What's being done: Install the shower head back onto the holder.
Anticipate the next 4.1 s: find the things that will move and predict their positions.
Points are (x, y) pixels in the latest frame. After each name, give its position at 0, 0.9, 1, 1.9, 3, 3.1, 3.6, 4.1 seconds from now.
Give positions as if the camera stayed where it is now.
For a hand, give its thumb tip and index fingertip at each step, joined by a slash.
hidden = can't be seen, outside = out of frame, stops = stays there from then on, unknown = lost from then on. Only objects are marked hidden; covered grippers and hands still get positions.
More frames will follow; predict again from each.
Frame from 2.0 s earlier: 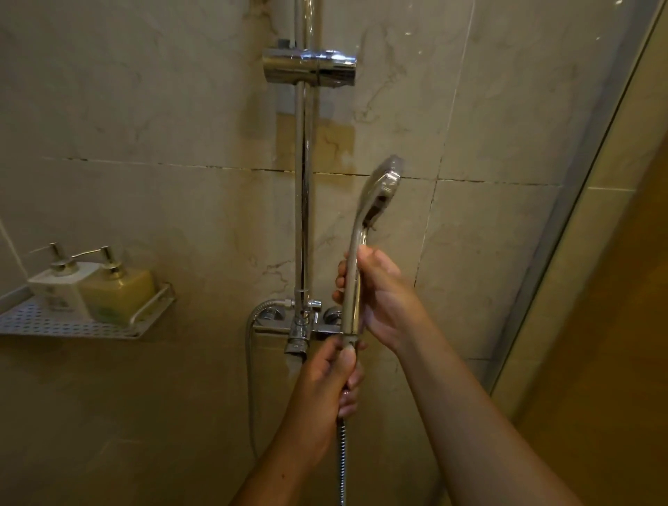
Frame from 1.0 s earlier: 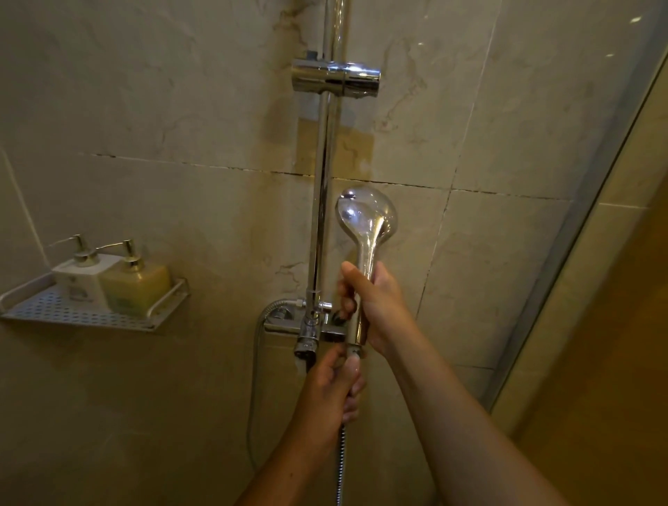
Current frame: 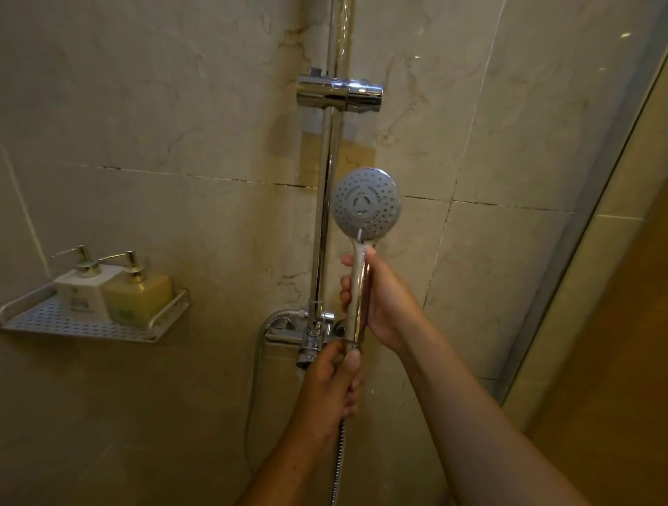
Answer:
chrome handheld shower head: (363, 243) (365, 243) (365, 240) (362, 242) (372, 241) (370, 242) (382, 241) (383, 248)
flexible metal shower hose: (338, 464) (341, 457) (343, 455) (352, 461) (351, 464) (352, 465) (356, 467) (333, 489)
left hand: (362, 350)/(366, 357) (367, 346)/(367, 353) (369, 347)/(369, 351) (371, 352)/(372, 357) (372, 351)/(370, 355) (373, 350)/(371, 357) (363, 347)/(400, 362) (371, 349)/(369, 371)
right hand: (362, 250)/(339, 262) (368, 242)/(339, 255) (371, 245)/(336, 254) (363, 253)/(344, 261) (355, 254)/(351, 257) (344, 253)/(352, 256) (364, 243)/(359, 262) (359, 249)/(362, 260)

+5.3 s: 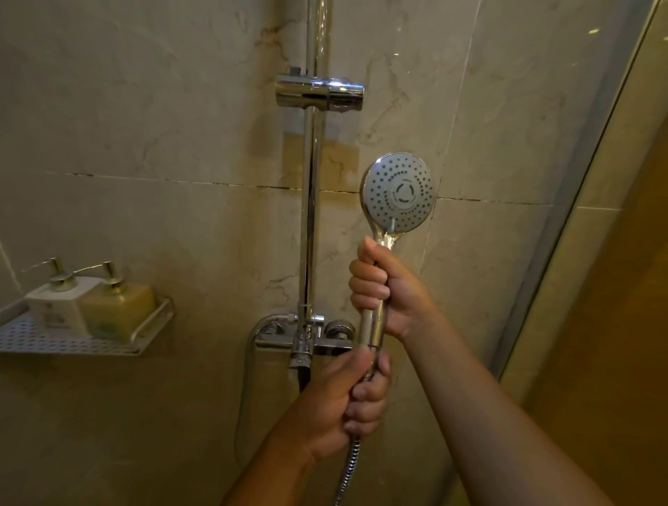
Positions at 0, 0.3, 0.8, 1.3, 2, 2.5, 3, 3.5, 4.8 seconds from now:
chrome handheld shower head: (385, 238) (388, 264) (411, 283) (429, 350) (557, 427) (569, 434) (585, 436) (580, 430) (581, 431)
flexible metal shower hose: (350, 469) (352, 482) (390, 483) outside outside outside outside outside outside
left hand: (374, 346)/(392, 364) (375, 353)/(381, 380) (406, 362)/(421, 405) (279, 350)/(291, 363) (299, 351)/(309, 364) stops
right hand: (362, 240)/(370, 260) (361, 266)/(371, 278) (424, 263)/(387, 287) (431, 333)/(414, 354) (537, 411)/(535, 425) (544, 417)/(550, 434) (559, 417)/(568, 436) (558, 416)/(560, 430) (563, 417)/(564, 430)

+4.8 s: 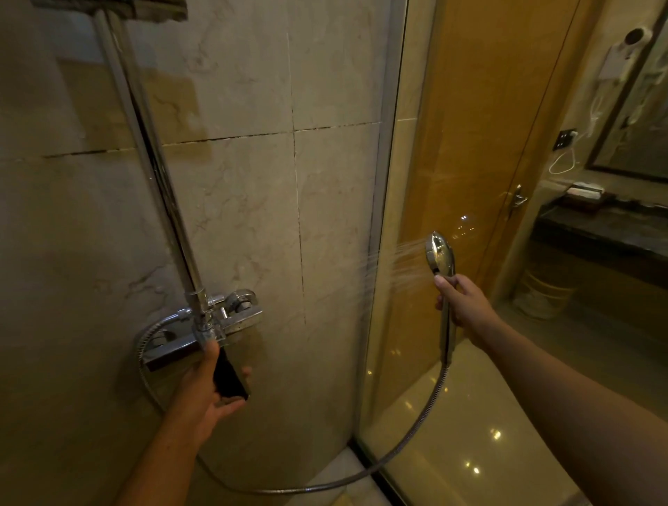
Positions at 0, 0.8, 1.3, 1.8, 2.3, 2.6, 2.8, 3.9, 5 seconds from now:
chrome handheld shower head: (446, 282) (445, 284) (445, 284) (434, 284) (419, 276) (402, 274) (386, 265) (307, 205) (250, 12)
flexible metal shower hose: (334, 485) (336, 484) (337, 487) (344, 479) (357, 463) (350, 467) (349, 456) (362, 374) (284, 268)
chrome faucet lever: (230, 378) (230, 377) (230, 376) (230, 373) (227, 371) (226, 370) (228, 369) (238, 362) (238, 362)
left hand: (217, 341)/(227, 349) (217, 342)/(227, 349) (218, 346)/(229, 350) (217, 349)/(228, 348) (215, 348)/(230, 350) (215, 349)/(232, 350) (217, 349)/(230, 352) (337, 309)/(325, 288) (271, 150)/(259, 133)
right hand: (435, 278)/(436, 287) (433, 282)/(433, 287) (435, 282)/(435, 289) (424, 282)/(423, 289) (409, 274)/(408, 280) (392, 274)/(392, 280) (378, 266)/(374, 272) (324, 175)/(269, 211) (241, 80)/(246, 61)

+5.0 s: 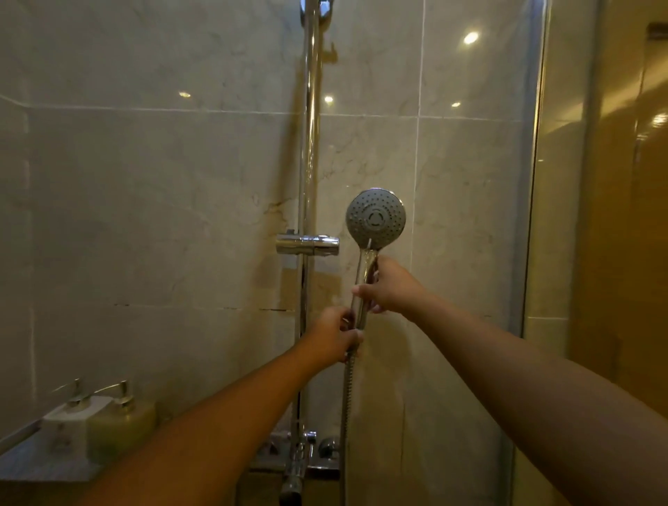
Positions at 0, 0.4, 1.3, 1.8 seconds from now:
chrome handheld shower head: (368, 254) (359, 190) (343, 124) (339, 151)
flexible metal shower hose: (345, 428) (349, 380) (335, 342) (332, 368)
left hand: (362, 332)/(361, 318) (357, 276)/(360, 278) (334, 272)/(340, 278) (331, 297)/(335, 303)
right hand: (354, 287)/(363, 276) (349, 219)/(359, 210) (332, 151)/(340, 146) (329, 176)/(339, 172)

